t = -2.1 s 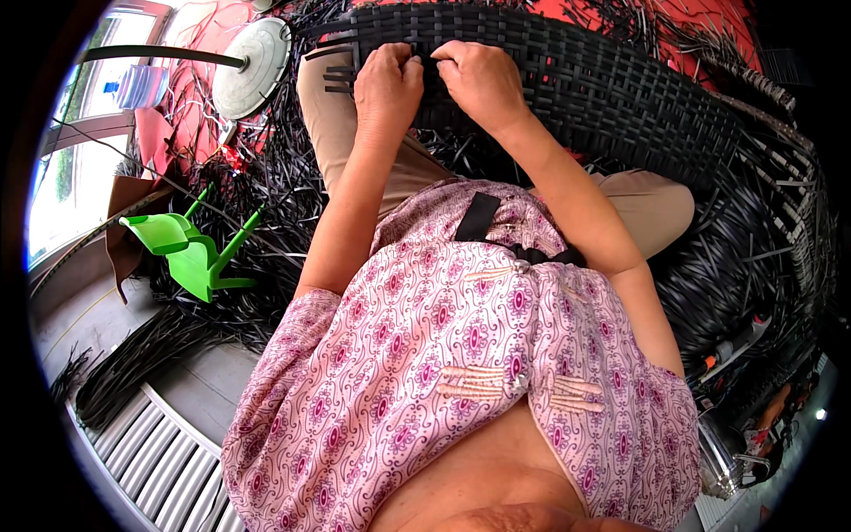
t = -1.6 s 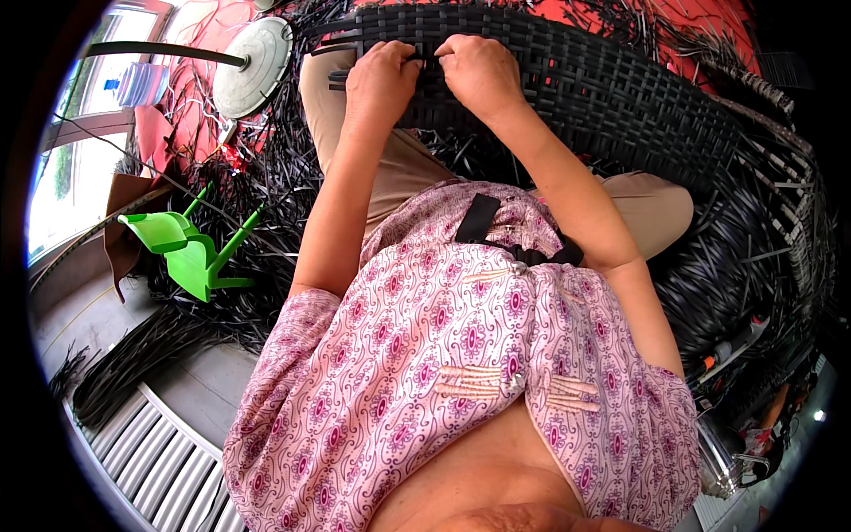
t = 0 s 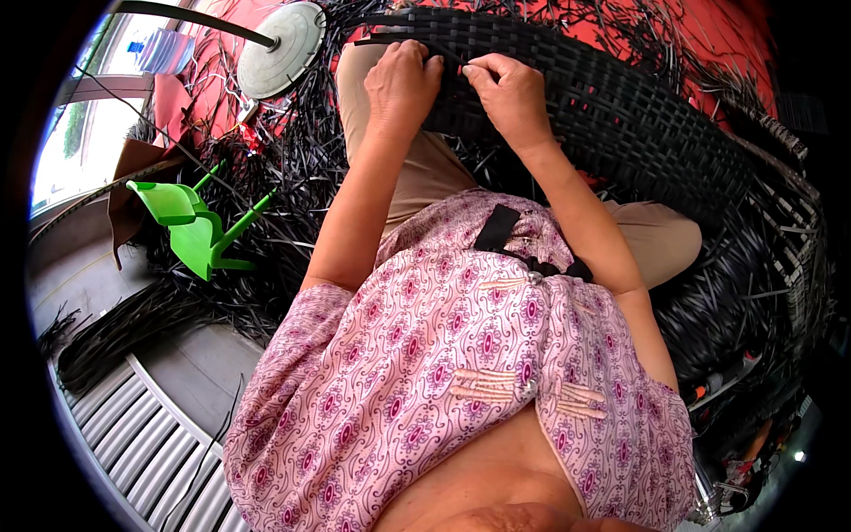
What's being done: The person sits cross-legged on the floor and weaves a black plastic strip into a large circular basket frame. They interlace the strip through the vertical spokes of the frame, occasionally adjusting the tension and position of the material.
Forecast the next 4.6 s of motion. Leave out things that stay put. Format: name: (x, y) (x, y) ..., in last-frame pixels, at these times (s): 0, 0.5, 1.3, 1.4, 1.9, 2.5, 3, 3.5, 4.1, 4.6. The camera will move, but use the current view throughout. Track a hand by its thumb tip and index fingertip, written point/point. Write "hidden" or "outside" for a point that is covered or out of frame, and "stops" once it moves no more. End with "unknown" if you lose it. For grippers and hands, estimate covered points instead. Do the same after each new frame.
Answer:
black woven basket frame: (578, 101) (581, 103) (579, 100) (579, 100) (569, 94) (557, 92) (557, 92) (567, 99) (597, 78) (661, 57)
black plastic strip: (451, 65) (449, 62) (442, 59) (442, 60) (384, 61) (348, 64) (359, 64) hidden hidden hidden
left hand: (437, 58)/(421, 58) (428, 59)/(423, 56) (429, 61)/(424, 58) (430, 60)/(426, 58) (348, 61)/(350, 66) (288, 60)/(274, 55) (341, 40)/(339, 26) (415, 65)/(397, 58) (461, 24)/(453, 35) outside
right hand: (470, 68)/(471, 69) (468, 66)/(468, 61) (460, 61)/(457, 56) (460, 60)/(457, 56) (438, 91)/(452, 69) (470, 165)/(465, 158) (493, 139)/(485, 142) (493, 137)/(484, 140) (551, 124)/(530, 130) (719, 119)/(757, 90)

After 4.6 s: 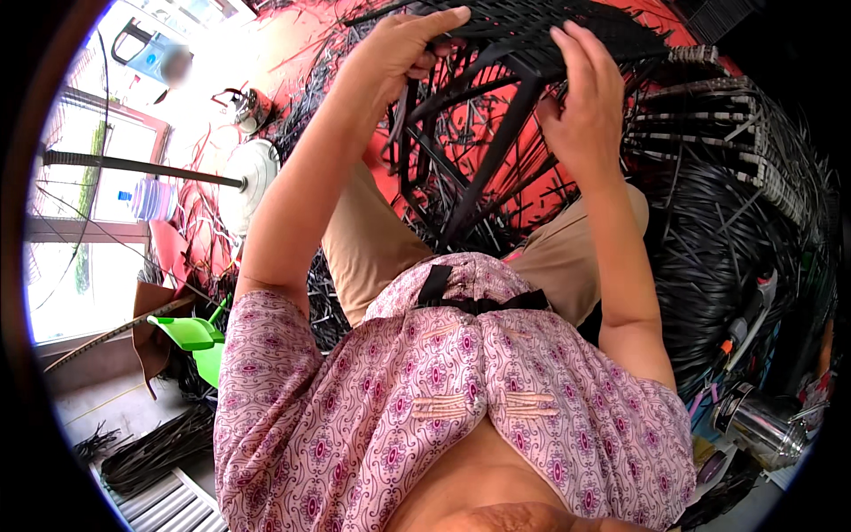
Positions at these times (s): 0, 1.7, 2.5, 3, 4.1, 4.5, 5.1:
black woven basket frame: (512, 73) (563, 68) (466, 65) (454, 73) (469, 151) stops
left hand: (464, 14)/(451, 34) (418, 96)/(415, 108) (288, 102)/(302, 100) (297, 94)/(308, 102) (438, 154)/(438, 134) (438, 156)/(438, 133) (445, 159)/(444, 137)
right hand: (558, 93)/(554, 41) outside (461, 88)/(473, 78) (605, 44)/(616, 47) (589, 224)/(622, 216) (630, 234)/(663, 226) (567, 195)/(590, 175)

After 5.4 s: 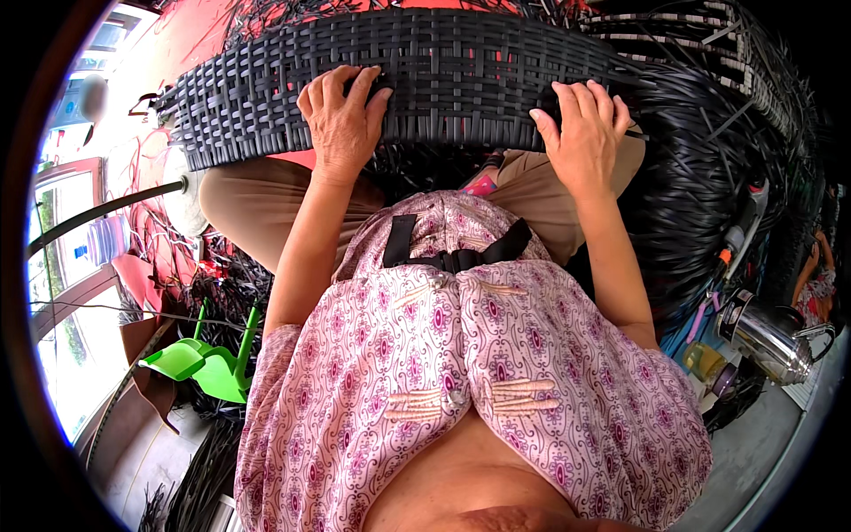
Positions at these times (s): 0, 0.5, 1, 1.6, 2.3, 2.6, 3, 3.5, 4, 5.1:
black woven basket frame: (406, 82) (413, 78) (398, 82) (349, 84) (340, 79) (341, 86) (342, 83) (342, 84) (344, 83) (372, 88)
left hand: (385, 92)/(377, 68) (390, 91)/(385, 63) (392, 88)/(373, 57) (322, 99)/(295, 82) (296, 101)/(271, 89) (276, 100)/(251, 92) (260, 101)/(237, 83) (236, 103)/(218, 101) (230, 111)/(211, 102) (331, 105)/(310, 79)
right hand: (538, 110)/(562, 88) (455, 98)/(478, 67) (459, 89)/(473, 66) (466, 91)/(480, 64) (468, 89)/(482, 62) (470, 90)/(483, 65) (471, 90)/(483, 64) (470, 91)/(483, 65) (471, 90)/(482, 65) (469, 92)/(478, 73)

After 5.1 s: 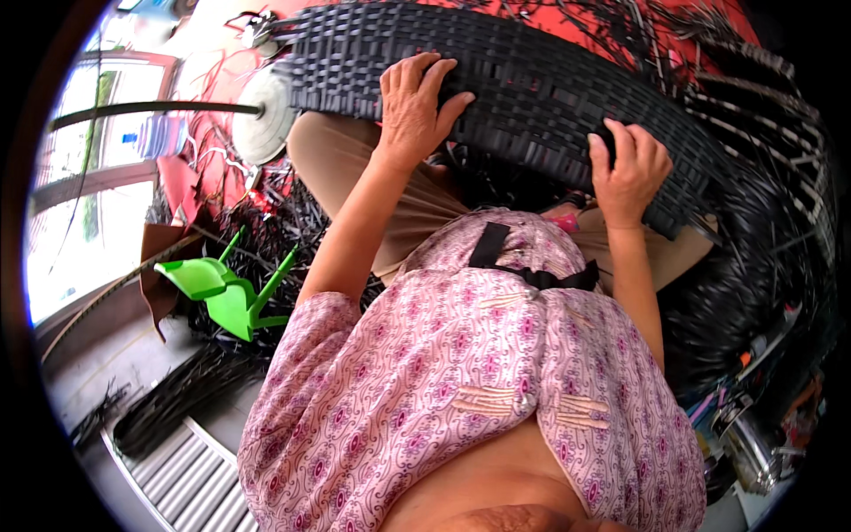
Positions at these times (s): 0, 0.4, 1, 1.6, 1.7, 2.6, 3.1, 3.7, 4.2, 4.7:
black woven basket frame: (512, 96) (495, 93) (486, 92) (488, 88) (488, 87) (477, 84) (469, 77) (485, 85) (502, 89) (535, 106)
left hand: (466, 95)/(456, 61) (353, 60)/(350, 50) (292, 62)/(297, 48) (279, 71)/(294, 79) (282, 70)/(298, 74) (263, 72)/(269, 68) (280, 48)/(286, 58) (274, 53)/(283, 55) (268, 50)/(242, 65) (587, 124)/(599, 113)
right hand: (596, 135)/(610, 122) (601, 132)/(608, 120) (605, 132)/(610, 119) (606, 133)/(612, 120) (606, 133)/(612, 120) (564, 124)/(569, 108) (566, 121)/(573, 104) (587, 133)/(604, 114) (623, 166)/(639, 146) (620, 166)/(645, 151)

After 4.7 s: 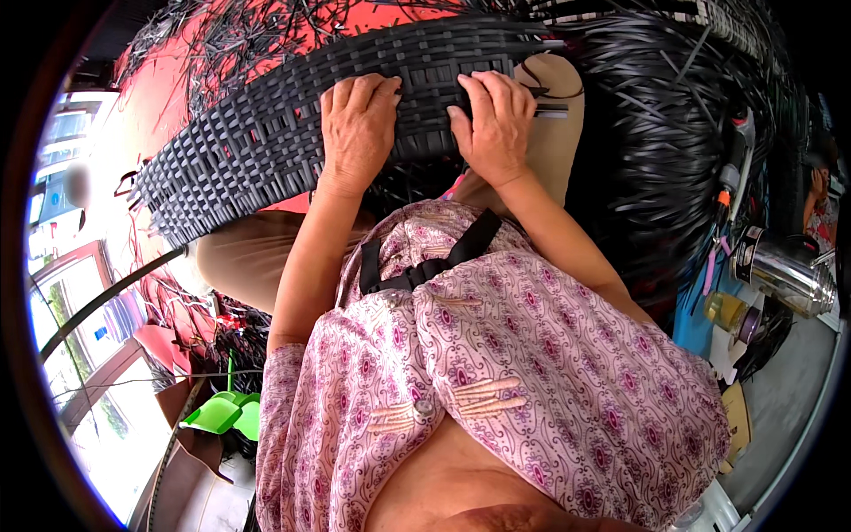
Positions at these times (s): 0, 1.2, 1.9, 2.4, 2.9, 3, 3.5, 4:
black woven basket frame: (339, 120) (351, 91) (323, 97) (325, 105) (321, 124) (318, 124) (330, 118) (293, 248)
black plastic strip: hidden hidden hidden hidden (597, 245) (632, 252) (805, 236) (639, 31)
left hand: (395, 99)/(398, 81) (365, 94)/(365, 79) (361, 90)/(362, 74) (365, 87)/(366, 70) (372, 92)/(377, 75) (377, 91)/(380, 75) (386, 90)/(385, 82) outside/(519, 429)
right hand: (455, 109)/(466, 80) (569, 227)/(568, 227) (581, 220)/(578, 219) (567, 209)/(562, 211) (559, 222)/(563, 228) (570, 209)/(575, 220) (814, 241)/(810, 236) (654, 62)/(627, 46)

